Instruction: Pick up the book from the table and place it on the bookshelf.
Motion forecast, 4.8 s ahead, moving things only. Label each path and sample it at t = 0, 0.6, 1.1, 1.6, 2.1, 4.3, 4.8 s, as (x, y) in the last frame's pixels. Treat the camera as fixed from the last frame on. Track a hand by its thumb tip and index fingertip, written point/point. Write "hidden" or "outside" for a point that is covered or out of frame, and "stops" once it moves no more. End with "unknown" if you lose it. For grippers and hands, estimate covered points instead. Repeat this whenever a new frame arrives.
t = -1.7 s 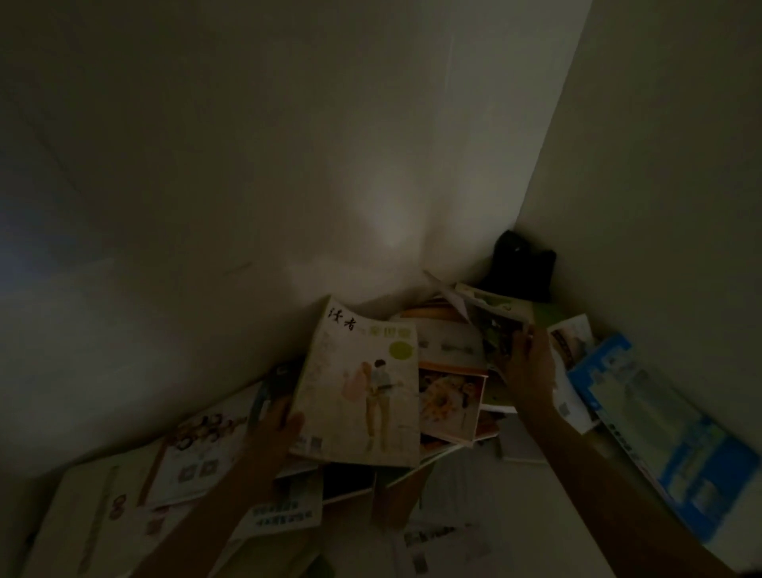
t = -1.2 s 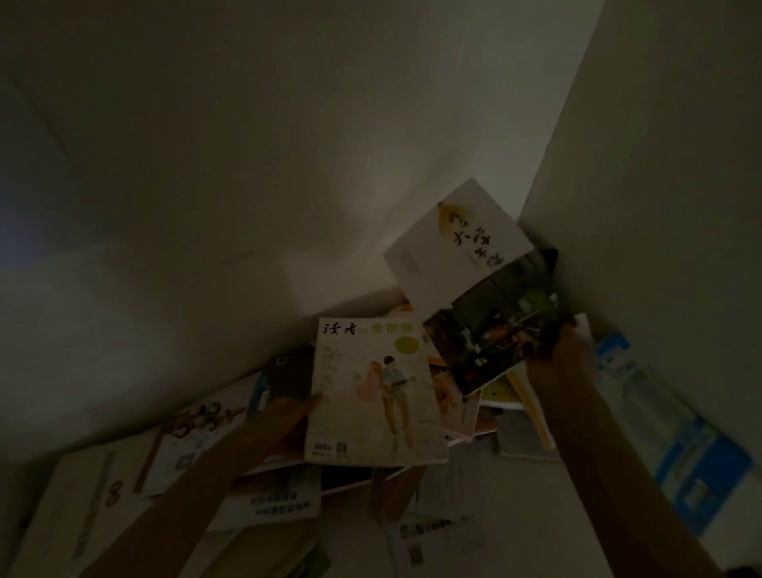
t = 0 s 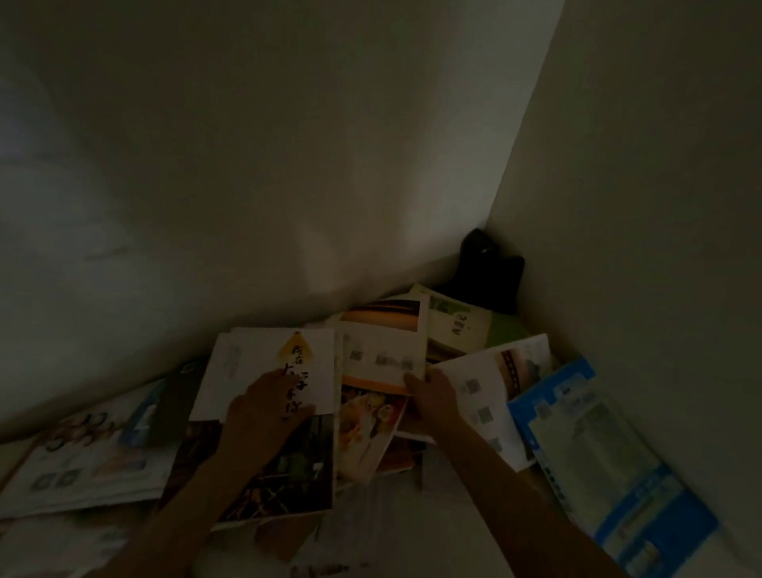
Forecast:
Reader magazine 2024.9 with blue landscape cover: (381, 346) (452, 282) (275, 431) (250, 441) (256, 434) hidden hidden
Reader magazine 2023.11 with girl and dog cover: (497, 399) (497, 399) (497, 399) (493, 402) (509, 318) hidden hidden
blue and pale green exam textbook: (607, 471) (607, 471) (607, 471) (607, 471) (607, 471) hidden (573, 411)
left hand: (311, 403)/(296, 370) (438, 362)/(407, 320) (227, 395)/(218, 384) (329, 381)/(322, 361) (399, 311)/(382, 283) unknown
right hand: (405, 373)/(408, 373) (485, 289)/(477, 319) (203, 496)/(229, 464) (453, 459)/(489, 410) (591, 275)/(573, 248) unknown

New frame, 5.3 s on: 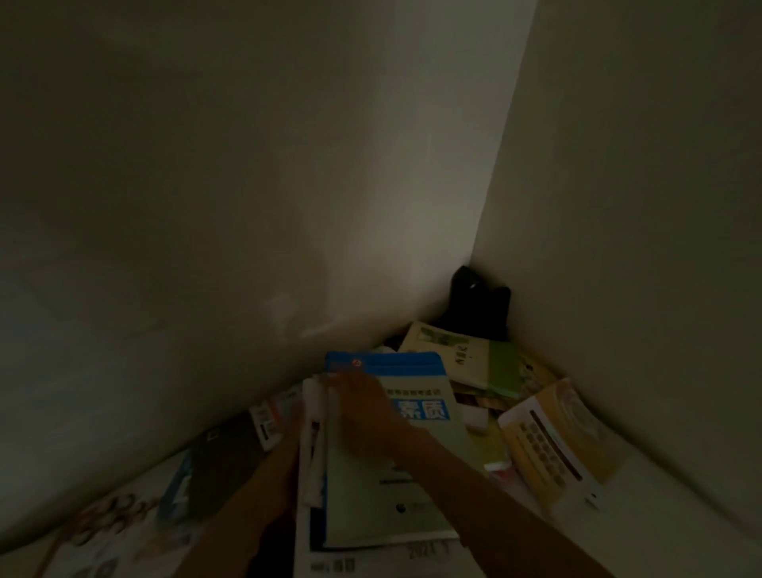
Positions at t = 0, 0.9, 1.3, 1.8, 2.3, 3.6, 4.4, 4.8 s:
blue and pale green exam textbook: (393, 447) (378, 426) (327, 399) (252, 458) hidden hidden hidden hidden
left hand: (331, 405)/(339, 425) (336, 450)/(333, 415) (283, 393)/(274, 365) (193, 452)/(103, 380) unknown
right hand: (342, 417)/(326, 378) (422, 430)/(424, 413) (359, 424)/(379, 397) (321, 439)/(340, 397) unknown

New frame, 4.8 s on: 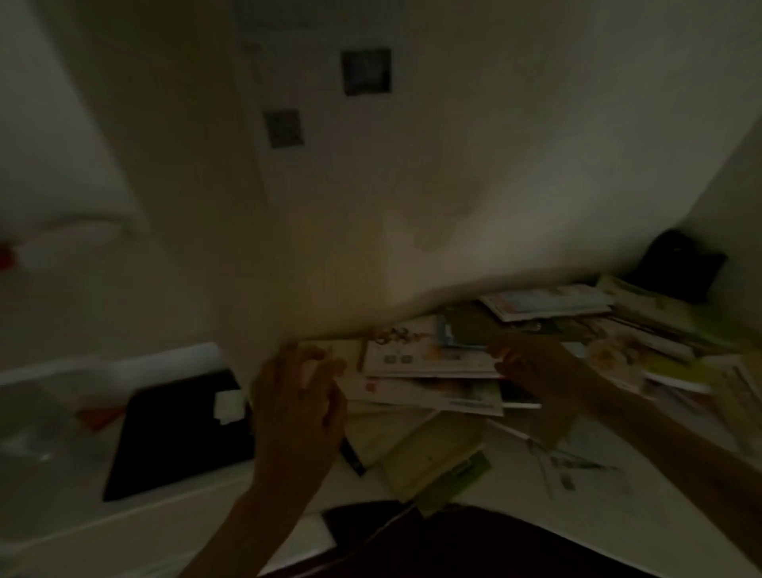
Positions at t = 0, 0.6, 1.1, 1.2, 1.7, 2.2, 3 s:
red book with microphone cover: (545, 301) (545, 301) (537, 291) (544, 292) (493, 241) (469, 316) (505, 351)
dark olive book with zebra cover: (488, 327) (488, 327) (488, 327) (488, 327) (488, 327) (539, 316) (705, 262)
left hand: (330, 377)/(336, 363) (471, 338)/(471, 333) (510, 302)/(492, 287) (519, 308)/(506, 282) (474, 243)/(457, 240) (448, 313)/(428, 312) (501, 351)/(484, 355)
right hand: (493, 365)/(482, 355) (558, 321)/(553, 301) (539, 296)/(522, 286) (541, 307)/(526, 291) (595, 319)/(597, 327) (548, 333)/(554, 333) (725, 300)/(734, 296)

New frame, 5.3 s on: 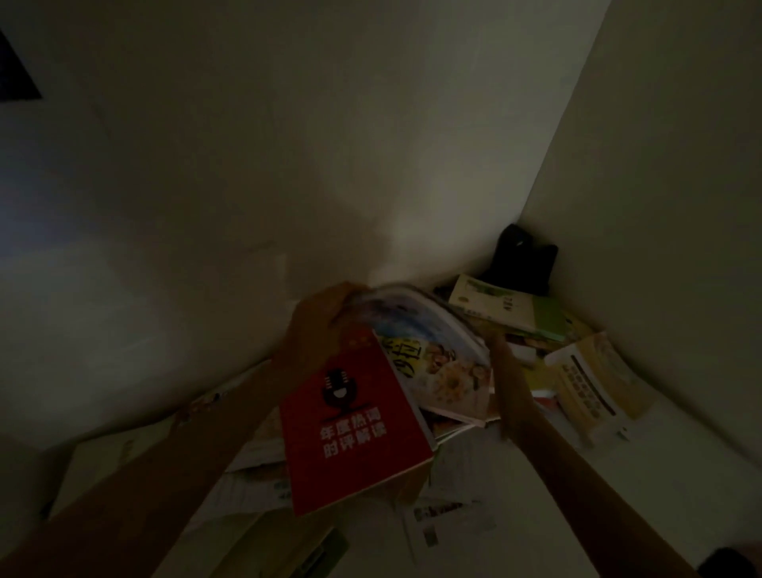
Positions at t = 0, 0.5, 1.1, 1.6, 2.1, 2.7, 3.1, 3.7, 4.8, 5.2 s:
blue safety education book: (405, 316) (359, 418) (330, 431) (336, 431) (265, 466) (281, 458) (370, 496) (345, 518) hidden hidden
salad cookbook: (441, 375) (441, 375) (441, 375) (440, 361) (421, 362) (392, 340) (292, 432) (294, 445) hidden hidden
brown bird encyclopedia: hidden hidden hidden hidden hidden (416, 378) (416, 378) (409, 358) (287, 451) (460, 438)
left hand: (363, 300)/(367, 288) (307, 376)/(298, 374) (267, 403)/(278, 396) (272, 407)/(282, 399) (193, 434)/(189, 432) (220, 407)/(230, 409) (254, 396)/(249, 386) (253, 410)/(233, 400) (272, 416)/(261, 407) (434, 412)/(417, 381)
right hand: (486, 324)/(462, 331) (369, 370)/(375, 371) (395, 408)/(410, 366) (436, 414)/(429, 374) (436, 406)/(432, 386) (417, 358)/(427, 359) unknown

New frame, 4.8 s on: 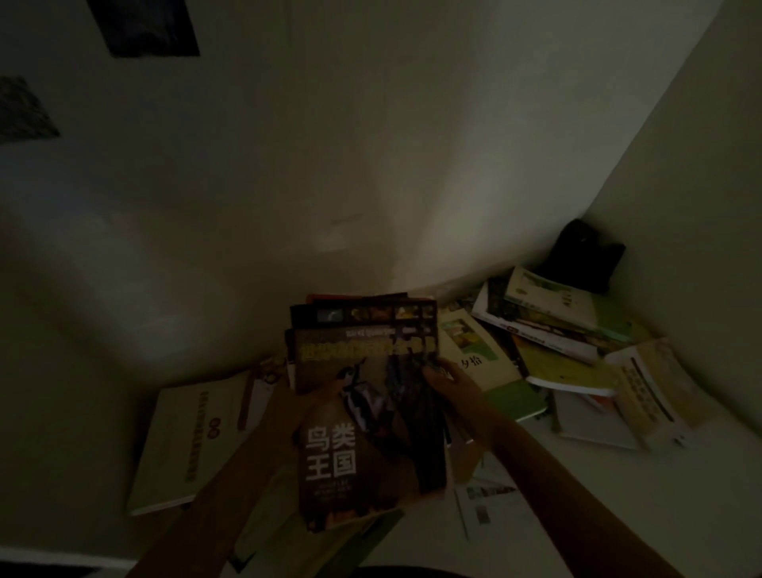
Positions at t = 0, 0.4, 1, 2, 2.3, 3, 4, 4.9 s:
brown bird encyclopedia: (369, 417) (552, 422) (661, 489) hidden hidden hidden hidden hidden
left hand: (347, 384)/(331, 374) (519, 395)/(498, 364) (628, 496)/(521, 434) unknown
right hand: (415, 365)/(426, 364) (588, 403)/(575, 380) (674, 516)/(642, 459) unknown

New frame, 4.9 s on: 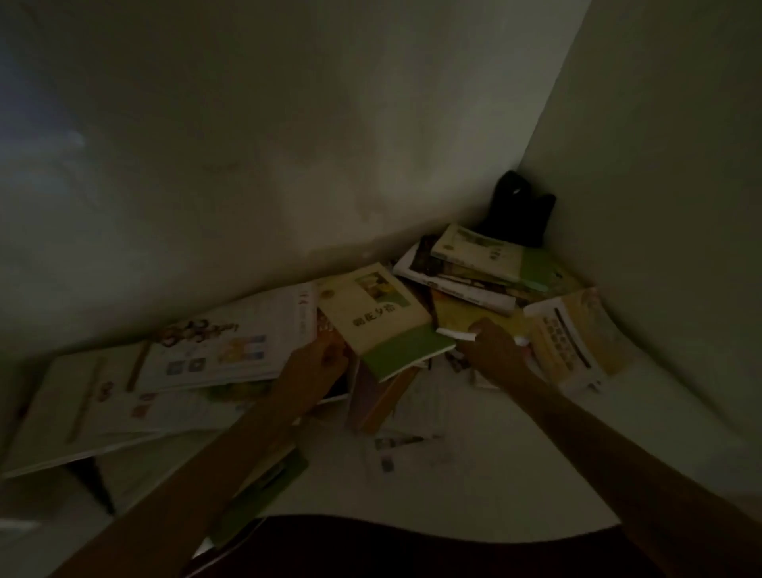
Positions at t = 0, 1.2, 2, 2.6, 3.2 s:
cream and green book titled 朝花夕拾: (381, 319) (389, 303) (363, 309) (359, 330) (402, 279)
cream and green book titled 西游记: (491, 256) (491, 256) (493, 250) (399, 290) (366, 314)
dark insect encyclopedia: (458, 274) (458, 274) (458, 274) (458, 274) (466, 259)
left hand: (344, 361)/(347, 345) (368, 294)/(372, 287) (347, 306)/(338, 292) (364, 270)/(377, 276) (346, 302)/(339, 304)
right hand: (461, 347)/(471, 338) (442, 348)/(429, 320) (502, 281)/(514, 263) (388, 332)/(381, 304) (475, 269)/(483, 261)

